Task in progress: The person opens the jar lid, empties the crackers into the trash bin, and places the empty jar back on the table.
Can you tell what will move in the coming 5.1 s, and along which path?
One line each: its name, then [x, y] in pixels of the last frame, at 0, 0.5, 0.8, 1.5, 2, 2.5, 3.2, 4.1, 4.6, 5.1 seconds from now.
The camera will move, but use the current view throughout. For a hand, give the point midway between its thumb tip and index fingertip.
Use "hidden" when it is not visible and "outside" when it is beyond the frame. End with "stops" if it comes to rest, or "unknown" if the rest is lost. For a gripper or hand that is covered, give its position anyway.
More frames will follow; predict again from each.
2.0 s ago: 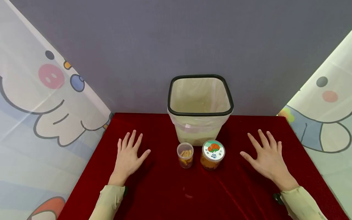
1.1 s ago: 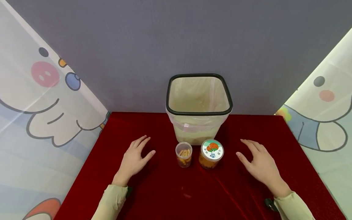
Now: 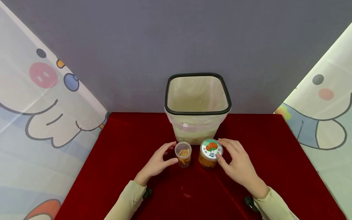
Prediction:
round translucent jar lid: [183, 150] [183, 150] [183, 150] [181, 153] [182, 154] stops
left hand: [176, 153] [183, 157] [185, 157] [182, 159] [185, 161] [184, 161] [184, 163] stops
right hand: [218, 151] [200, 152] [189, 154] [180, 155] [179, 157] [178, 157] [180, 157] [179, 159] stops

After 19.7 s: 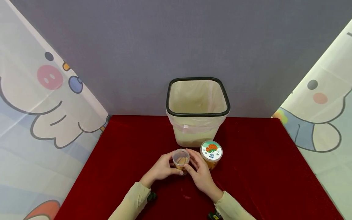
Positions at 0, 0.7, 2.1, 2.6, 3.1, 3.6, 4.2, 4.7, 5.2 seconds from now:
round translucent jar lid: [181, 157] [181, 157] [181, 157] [181, 157] [181, 157] [182, 156] [183, 155] [186, 157] [190, 163]
right hand: [185, 160] [182, 161] [181, 160] [179, 160] [178, 160] [178, 159] [180, 159] [183, 160] [188, 167]

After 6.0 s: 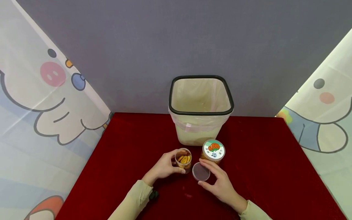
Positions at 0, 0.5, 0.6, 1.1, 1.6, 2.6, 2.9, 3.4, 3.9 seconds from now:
round translucent jar lid: [201, 172] [199, 179] stops
right hand: [199, 176] [196, 184] [196, 184] [198, 184] [199, 182] [214, 162] [222, 143] [230, 118] [228, 107]

